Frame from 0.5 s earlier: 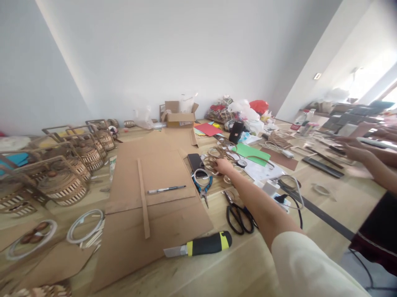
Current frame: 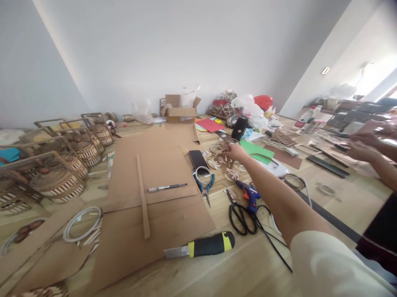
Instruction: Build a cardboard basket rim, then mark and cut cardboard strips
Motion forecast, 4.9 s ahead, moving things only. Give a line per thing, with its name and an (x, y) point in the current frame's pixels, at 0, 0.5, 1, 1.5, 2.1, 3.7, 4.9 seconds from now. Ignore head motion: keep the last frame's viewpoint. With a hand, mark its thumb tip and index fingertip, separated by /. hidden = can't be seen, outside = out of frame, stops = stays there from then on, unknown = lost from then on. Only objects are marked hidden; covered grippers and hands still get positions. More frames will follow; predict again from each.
black and yellow utility knife: (202, 246) (202, 246) (204, 277) (205, 281) stops
long wide cardboard strip: hidden hidden (129, 227) (124, 219) (97, 180) (121, 148) (141, 239)
black scissors: (239, 214) (239, 214) (239, 214) (239, 214) (239, 214) (239, 214) (231, 220)
large cardboard sheet: (154, 208) (154, 208) (154, 208) (157, 208) (151, 183) (152, 171) (152, 191)
right hand: (224, 152)/(226, 148) (203, 204)/(207, 206) (220, 286)/(210, 266) (212, 221)/(212, 216) (210, 176)/(210, 173) (200, 227)/(196, 226) (238, 226)/(235, 221)

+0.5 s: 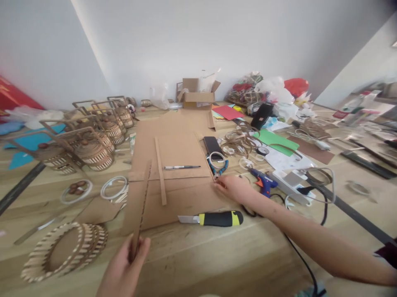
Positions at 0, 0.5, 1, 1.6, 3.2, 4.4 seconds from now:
black and yellow utility knife: (212, 219) (211, 243) stops
long wide cardboard strip: hidden (150, 194) (146, 188) (128, 149) (147, 122) (161, 202)
black scissors: (249, 209) (249, 209) (249, 209) (249, 209) (249, 209) (243, 199)
large cardboard sheet: (174, 177) (174, 177) (175, 180) (172, 156) (172, 148) (169, 167)
right hand: (215, 184)/(219, 188) (226, 251)/(218, 235) (223, 200)/(223, 196) (225, 158)/(226, 155) (211, 204)/(207, 203) (248, 209)/(246, 204)

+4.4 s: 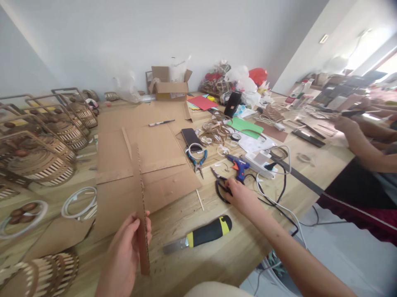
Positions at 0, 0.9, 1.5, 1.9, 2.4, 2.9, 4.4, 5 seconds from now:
long wide cardboard strip: (140, 208) (131, 199) (117, 184) (92, 185) (104, 186) (106, 185) (106, 178) (104, 178)
black scissors: (222, 186) (152, 246) (120, 266) hidden hidden hidden outside outside
left hand: (144, 218)/(144, 215) (146, 210)/(140, 198) (152, 225)/(140, 199) (143, 228)/(123, 195) (149, 233)/(131, 197) (148, 234)/(131, 196) (146, 236)/(116, 203) (142, 231)/(139, 256)
right hand: (228, 192)/(225, 189) (170, 234)/(174, 215) (159, 234)/(166, 220) (160, 263)/(159, 253) (157, 272)/(160, 259) (155, 267)/(162, 262) (157, 270)/(167, 269) (155, 278)/(164, 264)

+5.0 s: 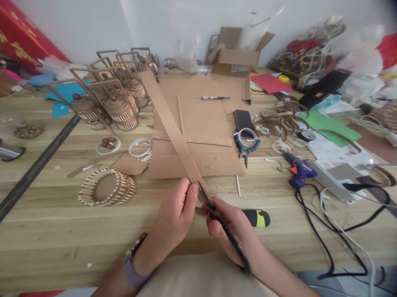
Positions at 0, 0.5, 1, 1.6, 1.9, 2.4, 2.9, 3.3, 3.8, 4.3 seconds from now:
long wide cardboard strip: (173, 130) (175, 133) (178, 132) (179, 130) (179, 130) (181, 132) (181, 132) (182, 132) (180, 129) (179, 123)
black scissors: (220, 219) (222, 219) (222, 221) (222, 219) (222, 220) (221, 220) (222, 220) (223, 221) (223, 221) (226, 226)
left hand: (194, 185)/(189, 203) (198, 187)/(192, 205) (199, 188)/(194, 204) (201, 188)/(197, 204) (201, 189)/(198, 206) (201, 190)/(195, 206) (202, 189)/(198, 206) (202, 190)/(198, 206) (203, 190)/(198, 208) (206, 196)/(208, 208)
right hand: (210, 224)/(203, 219) (211, 219)/(206, 222) (211, 220)/(207, 225) (213, 222)/(204, 220) (213, 222)/(205, 220) (211, 222)/(202, 221) (212, 222)/(201, 219) (215, 224)/(207, 225) (213, 226)/(209, 225) (216, 232)/(208, 225)

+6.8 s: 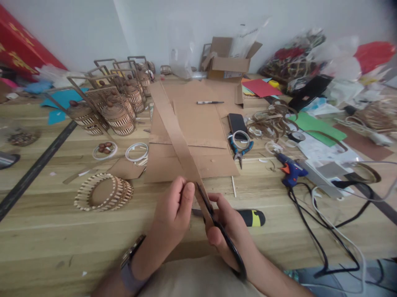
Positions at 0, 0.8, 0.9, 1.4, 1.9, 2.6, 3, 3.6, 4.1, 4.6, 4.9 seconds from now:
long wide cardboard strip: (180, 147) (181, 151) (181, 151) (181, 149) (183, 145) (186, 155) (187, 154) (188, 154) (191, 157) (192, 161) (191, 161)
left hand: (191, 184)/(185, 202) (192, 185)/(188, 203) (193, 186)/(189, 204) (193, 189)/(189, 208) (197, 193)/(196, 209) (194, 189)/(191, 205) (195, 188)/(192, 205) (197, 192)/(194, 209) (196, 188)/(193, 205) (197, 191)/(194, 210) (195, 189)/(194, 206)
right hand: (212, 236)/(198, 204) (213, 234)/(202, 193) (206, 229)/(201, 194) (202, 231)/(198, 193) (216, 238)/(203, 190) (217, 239)/(200, 197) (216, 238)/(197, 215) (215, 236)/(199, 197) (216, 238)/(199, 198) (213, 241)/(199, 201) (215, 243)/(201, 191)

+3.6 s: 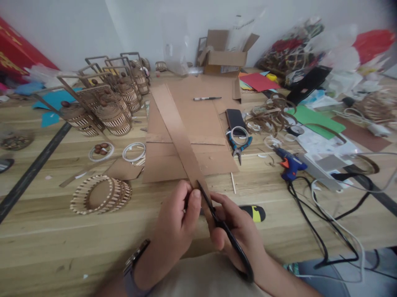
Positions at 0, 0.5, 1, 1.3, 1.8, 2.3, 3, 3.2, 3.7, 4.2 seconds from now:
long wide cardboard strip: (185, 153) (188, 156) (189, 159) (188, 159) (185, 161) (180, 171) (171, 187) (175, 187) (180, 186) (183, 187)
black scissors: (221, 224) (222, 225) (222, 228) (222, 225) (221, 221) (259, 211) (220, 214) (216, 212) stops
right hand: (214, 236)/(198, 196) (216, 238)/(198, 197) (212, 241)/(198, 200) (214, 243)/(199, 189) (208, 240)/(193, 199) (243, 207)/(224, 190) (215, 234)/(202, 209) (208, 227)/(198, 204) (201, 219)/(194, 200) (205, 222)/(196, 204)

